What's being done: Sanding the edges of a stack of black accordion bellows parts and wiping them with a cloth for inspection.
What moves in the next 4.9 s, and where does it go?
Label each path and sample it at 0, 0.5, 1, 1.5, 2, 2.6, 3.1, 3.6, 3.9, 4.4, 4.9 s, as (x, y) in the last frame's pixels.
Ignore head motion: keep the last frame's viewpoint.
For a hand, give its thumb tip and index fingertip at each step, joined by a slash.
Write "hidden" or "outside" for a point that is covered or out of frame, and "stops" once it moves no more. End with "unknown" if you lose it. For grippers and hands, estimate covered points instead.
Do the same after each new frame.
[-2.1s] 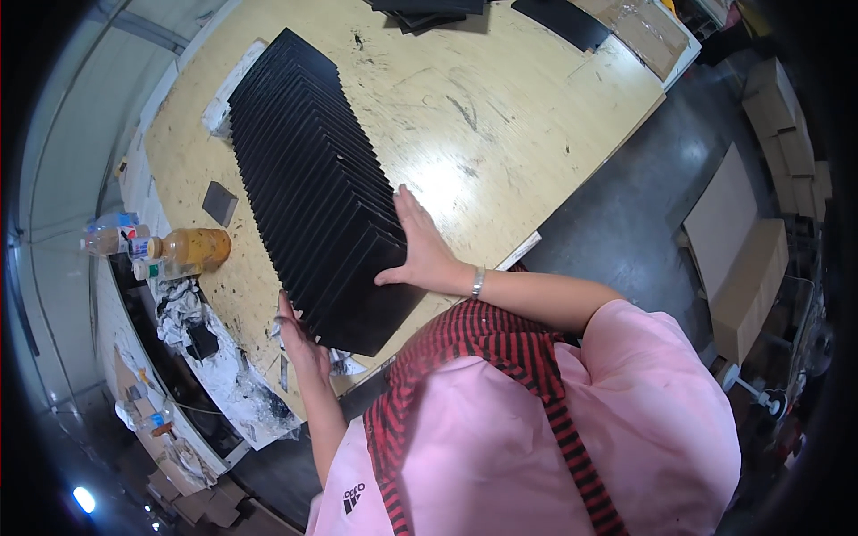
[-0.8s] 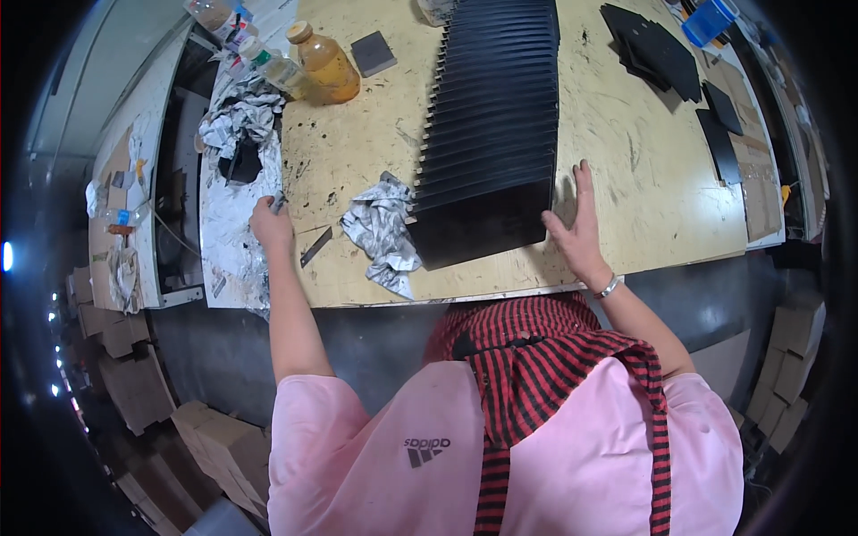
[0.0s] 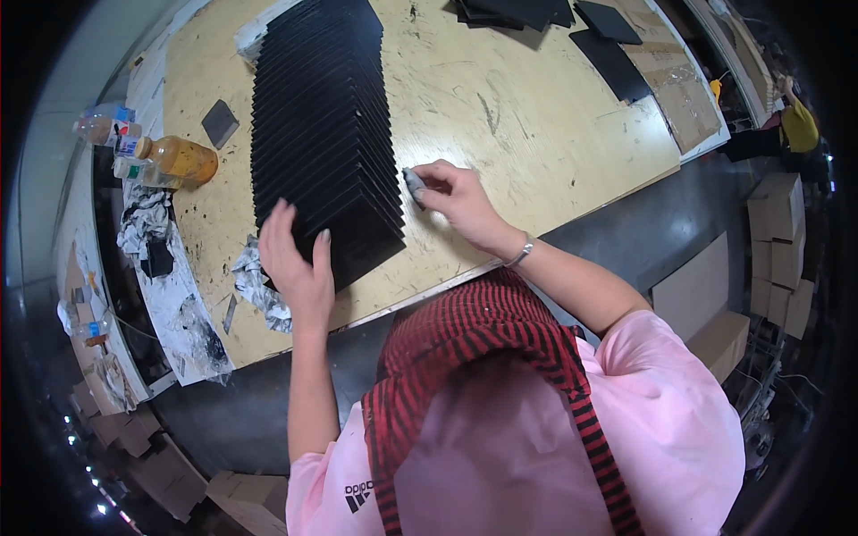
small grey sponge pad: (414, 185) (389, 197) (389, 213) (355, 184) (397, 200) (396, 205) (373, 172) (393, 167) (253, 236) (179, 270) (175, 263)
left hand: (317, 230)/(290, 206) (328, 213)/(294, 187) (327, 215)/(292, 192) (326, 214)/(291, 189) (326, 212)/(292, 188) (325, 215)/(288, 192) (330, 217)/(292, 193) (333, 216)/(299, 189) (170, 269)/(157, 273) (151, 282)/(149, 279) (154, 280)/(155, 280)
right hand: (416, 195)/(406, 176) (389, 204)/(386, 185) (395, 219)/(387, 203) (370, 189)/(359, 177) (392, 202)/(385, 189) (393, 213)/(392, 196) (370, 174)/(384, 168) (390, 162)/(397, 160) (247, 237)/(254, 227) (176, 266)/(182, 267) (174, 256)/(177, 256)

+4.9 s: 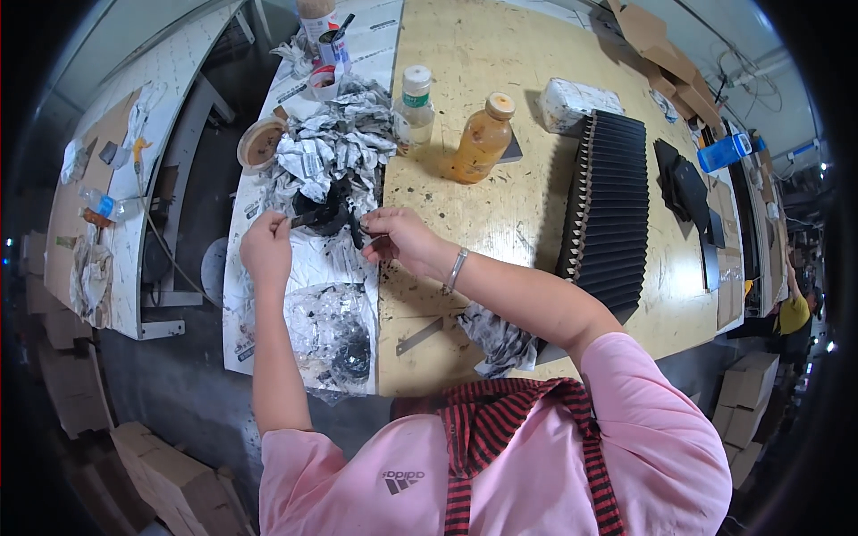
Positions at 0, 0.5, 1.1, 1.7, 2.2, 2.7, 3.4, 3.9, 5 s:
small grey sponge pad: (357, 230) (349, 226) (357, 227) (353, 222) (365, 229) (607, 253) (621, 309) (605, 301) (633, 290)
thin black-stained spatula: (304, 218) (305, 237) (311, 202) (314, 233) (314, 222) (316, 209) stops
left hand: (284, 222)/(283, 223) (292, 246)/(296, 246) (303, 209)/(298, 208) (301, 241)/(304, 240) (302, 231)/(305, 233) (358, 257)/(339, 235) (571, 320)/(571, 279) (579, 308)/(562, 272) unknown
right hand: (365, 223)/(362, 224) (359, 217)/(354, 218) (370, 217)/(363, 221) (364, 212)/(358, 214) (376, 218)/(369, 222) (622, 247)/(610, 240) (625, 313)/(621, 303) (603, 307)/(607, 299) (631, 294)/(636, 283)

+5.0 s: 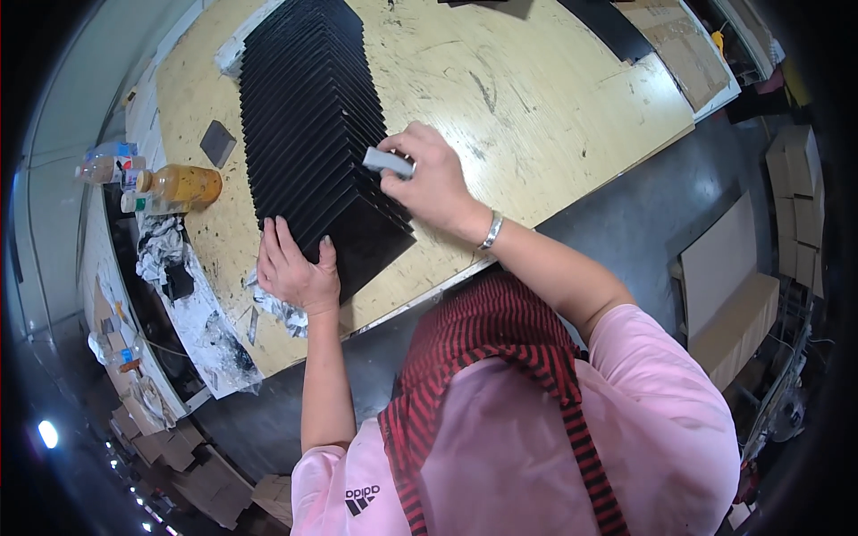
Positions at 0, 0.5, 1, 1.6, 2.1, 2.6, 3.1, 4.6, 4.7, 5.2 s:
small grey sponge pad: (387, 162) (399, 222) (391, 190) (385, 178) (345, 120) (380, 148) (350, 121) (354, 104) (371, 121) (338, 71)
right hand: (388, 170)/(385, 152) (397, 230)/(404, 216) (388, 204)/(403, 191) (376, 187)/(390, 174) (339, 131)/(354, 120) (382, 156)/(380, 144) (348, 128)/(353, 113) (356, 121)/(371, 115) (372, 136)/(380, 128) (340, 77)/(339, 65)

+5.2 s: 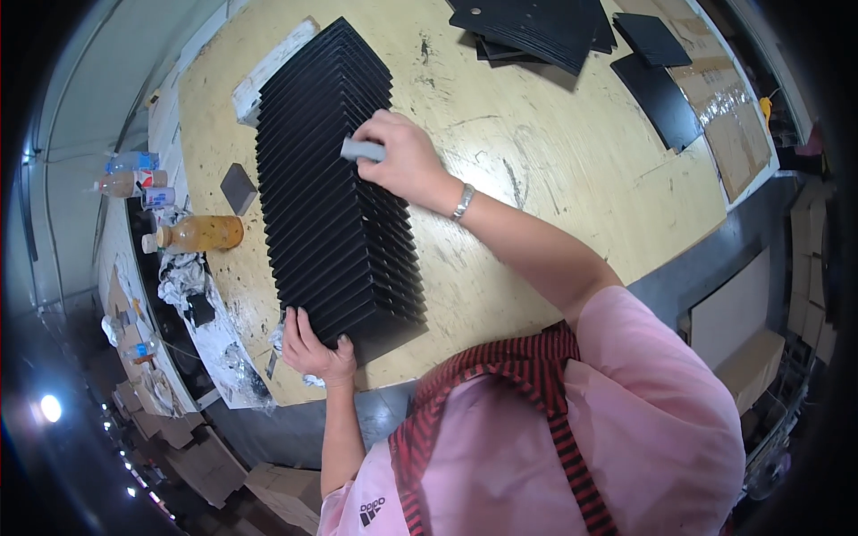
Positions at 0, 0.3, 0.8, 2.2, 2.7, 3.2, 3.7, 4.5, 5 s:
small grey sponge pad: (362, 150) (384, 172) (397, 202) (360, 111) (366, 133) (405, 168) (390, 127) (382, 97) (356, 55)
right hand: (365, 158)/(364, 142) (386, 179)/(383, 168) (404, 195)/(399, 193) (360, 129)/(372, 120) (362, 145)/(375, 136) (413, 171)/(409, 164) (393, 135)/(390, 124) (383, 115)/(391, 109) (356, 65)/(366, 58)

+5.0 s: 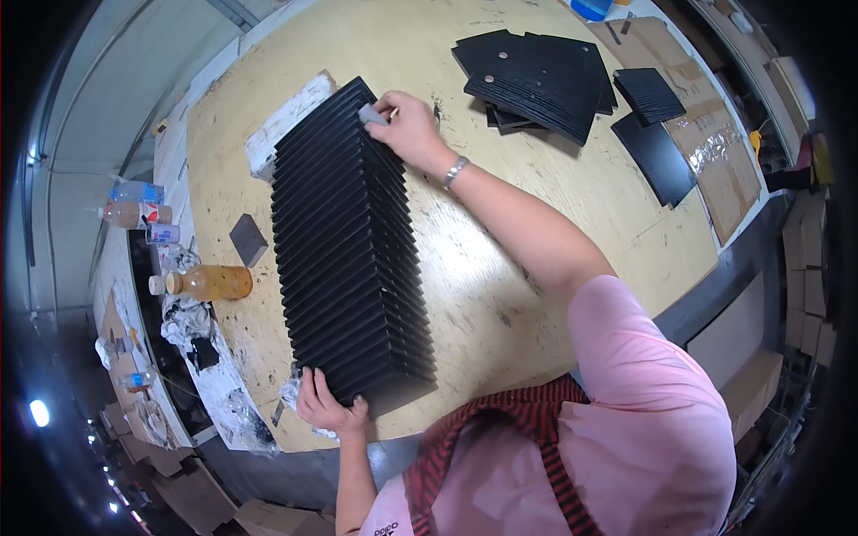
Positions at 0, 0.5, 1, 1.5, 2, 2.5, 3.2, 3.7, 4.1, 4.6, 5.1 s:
small grey sponge pad: (373, 117) (373, 117) (379, 135) (399, 171) (403, 203) (382, 125) (380, 90) (370, 77) (372, 81) (402, 143) (396, 142)
right hand: (373, 127)/(382, 121) (366, 127)/(376, 118) (371, 139)/(385, 141) (393, 177)/(403, 176) (404, 210)/(403, 198) (377, 136)/(392, 130) (373, 97)/(386, 96) (368, 87)/(377, 86) (368, 88)/(375, 84) (404, 155)/(406, 143) (398, 154)/(402, 146)

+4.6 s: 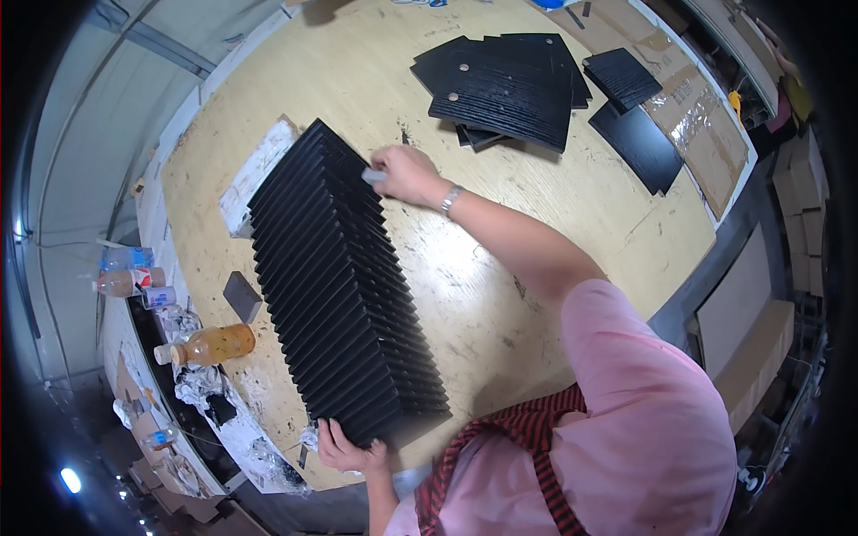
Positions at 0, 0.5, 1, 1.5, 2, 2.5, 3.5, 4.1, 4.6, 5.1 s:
small grey sponge pad: (374, 176) (367, 177) (391, 223) (372, 221) (380, 261) (412, 287) (399, 307) (381, 302) (401, 316) (420, 314)
right hand: (378, 189)/(378, 175) (371, 190)/(374, 180) (393, 232)/(394, 219) (368, 230)/(378, 229) (377, 265)/(390, 264) (411, 292)/(408, 282) (405, 307)/(403, 302) (394, 310)/(390, 304) (403, 315)/(400, 309) (421, 319)/(418, 311)

